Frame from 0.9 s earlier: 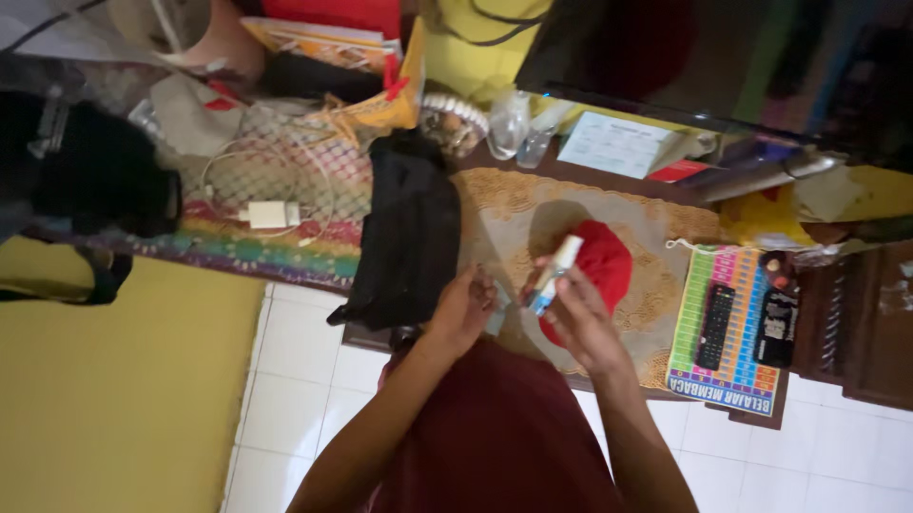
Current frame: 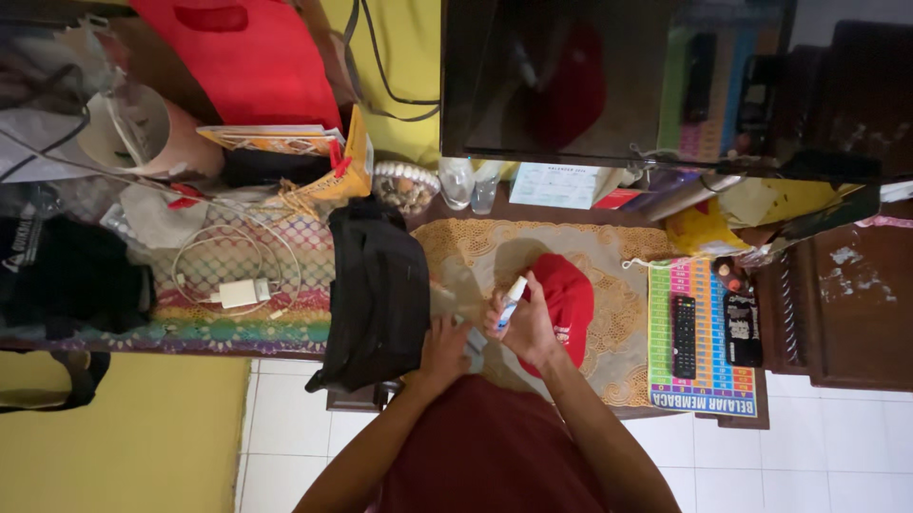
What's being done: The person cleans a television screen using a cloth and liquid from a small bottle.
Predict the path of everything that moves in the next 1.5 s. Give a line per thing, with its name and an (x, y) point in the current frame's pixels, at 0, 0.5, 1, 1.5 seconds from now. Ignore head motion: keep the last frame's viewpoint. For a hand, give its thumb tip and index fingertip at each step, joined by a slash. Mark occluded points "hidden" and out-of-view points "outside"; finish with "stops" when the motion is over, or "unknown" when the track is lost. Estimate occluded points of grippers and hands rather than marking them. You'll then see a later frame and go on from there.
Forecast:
small white spray bottle with blue label: (509, 305) (509, 302) (529, 313) (687, 339)
left hand: (467, 359)/(470, 324) (463, 344)/(462, 332) (464, 338)/(463, 338) (461, 334)/(458, 329)
right hand: (531, 271)/(505, 309) (532, 275)/(506, 302) (552, 290)/(525, 317) (668, 323)/(700, 333)

